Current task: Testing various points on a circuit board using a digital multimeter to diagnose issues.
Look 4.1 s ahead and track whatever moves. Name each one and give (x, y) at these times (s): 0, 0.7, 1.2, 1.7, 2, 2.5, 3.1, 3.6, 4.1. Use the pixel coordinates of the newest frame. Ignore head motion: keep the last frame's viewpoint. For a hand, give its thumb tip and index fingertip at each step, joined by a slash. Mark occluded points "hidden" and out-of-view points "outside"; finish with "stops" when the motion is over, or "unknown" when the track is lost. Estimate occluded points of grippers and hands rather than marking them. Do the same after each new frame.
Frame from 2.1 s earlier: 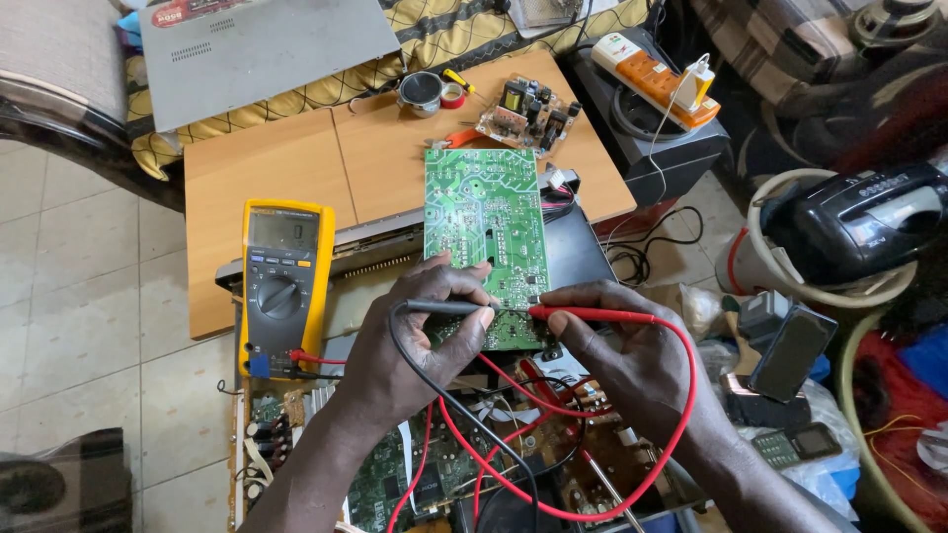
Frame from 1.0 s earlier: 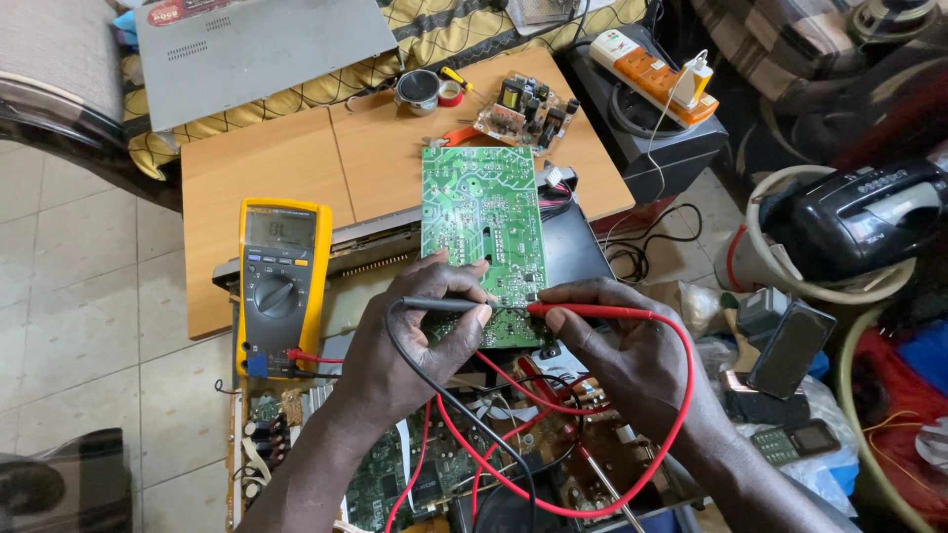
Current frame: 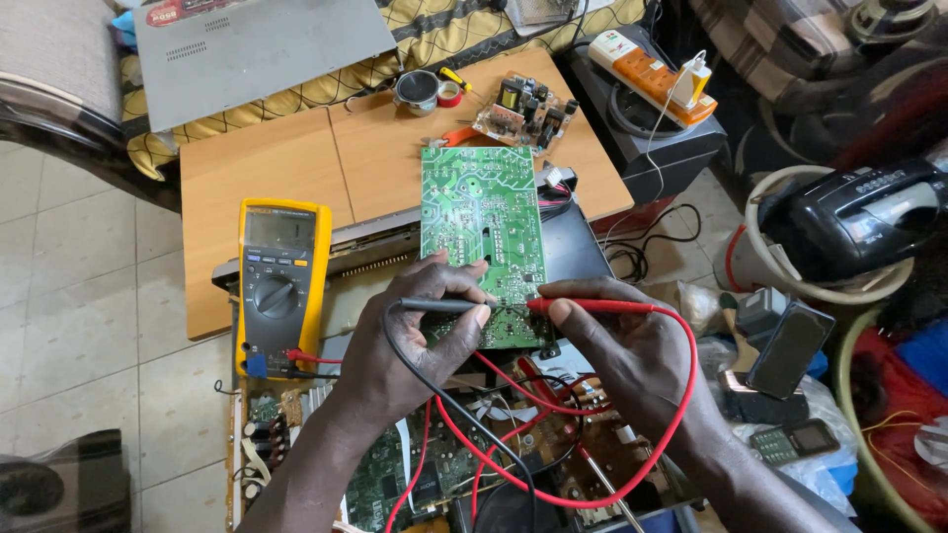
red multimeter probe: (587, 305) (581, 308) (582, 308) (580, 307) (580, 307) (578, 305) (569, 309) stops
left hand: (486, 315)/(487, 303) (484, 309)/(483, 304) (486, 308)/(484, 300) (485, 308)/(487, 297) (484, 307)/(485, 299) (481, 306)/(481, 288) stops
right hand: (554, 305)/(540, 299) (550, 309)/(531, 300) (550, 308)/(532, 301) (549, 309)/(531, 297) (550, 309)/(532, 298) (549, 309)/(534, 291) (544, 314)/(528, 284) stops

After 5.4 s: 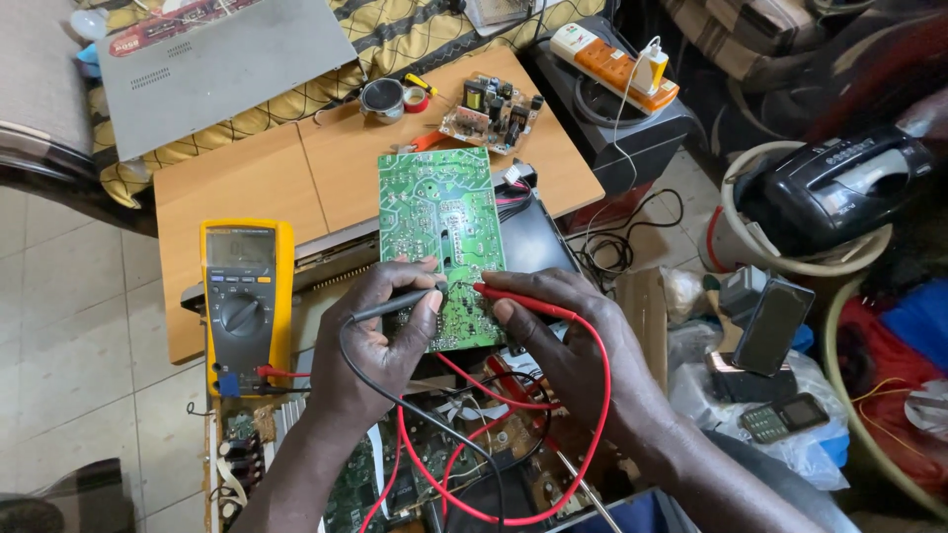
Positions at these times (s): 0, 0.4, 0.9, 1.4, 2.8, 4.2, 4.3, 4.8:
red multimeter probe: (523, 302) (523, 303) (522, 301) (522, 301) (517, 338) (408, 333) stops
black multimeter probe: (394, 305) (394, 304) (394, 303) (394, 304) (548, 297) (549, 325) (547, 324) (543, 318)
left hand: (438, 301)/(438, 286) (437, 299)/(436, 288) (437, 299)/(436, 286) (437, 298)/(436, 288) (477, 346)/(497, 292) (444, 337)/(450, 320) stops
right hand: (496, 308)/(481, 280) (498, 309)/(482, 279) (495, 307)/(480, 278) (496, 306)/(481, 278) (528, 321)/(527, 308) (513, 331)/(506, 320) (512, 332)/(502, 319) (506, 331)/(494, 323)

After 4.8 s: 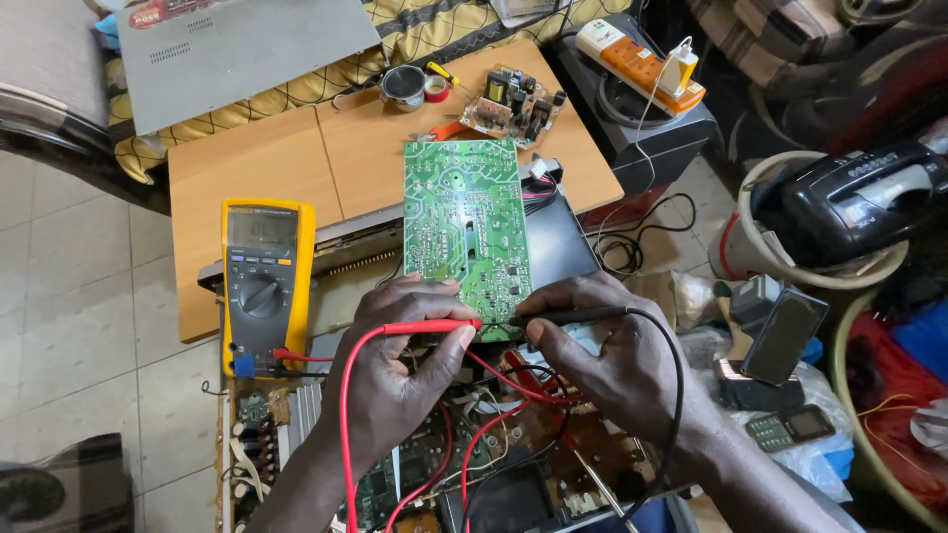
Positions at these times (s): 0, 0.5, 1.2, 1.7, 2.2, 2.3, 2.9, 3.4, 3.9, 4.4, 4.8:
black multimeter probe: (570, 315) (570, 314) (572, 312) (572, 311) (581, 306) stops
right hand: (532, 327)/(519, 318) (529, 323)/(519, 313) (532, 322)/(521, 316) (532, 320)/(522, 315) (541, 314)/(533, 312) stops

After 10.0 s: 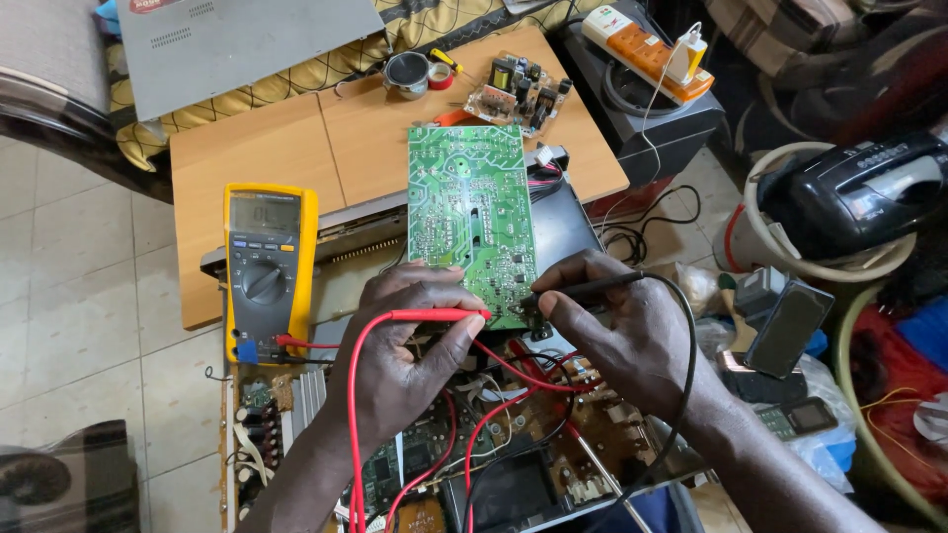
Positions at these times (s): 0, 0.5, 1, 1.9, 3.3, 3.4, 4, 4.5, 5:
red multimeter probe: (437, 314) (437, 311) (425, 308) (438, 316) (453, 330) (453, 330) stops
left hand: (477, 323)/(481, 312) (474, 320)/(478, 308) (469, 316)/(474, 310) (478, 324)/(482, 310) (492, 340)/(494, 318) stops
right hand: (544, 297)/(540, 299) (545, 297)/(538, 300) (544, 297)/(540, 300) (561, 292)/(553, 301) (546, 293)/(542, 298) (545, 294)/(541, 300) (559, 287)/(553, 296) (556, 293)/(551, 302) (564, 289)/(556, 301)

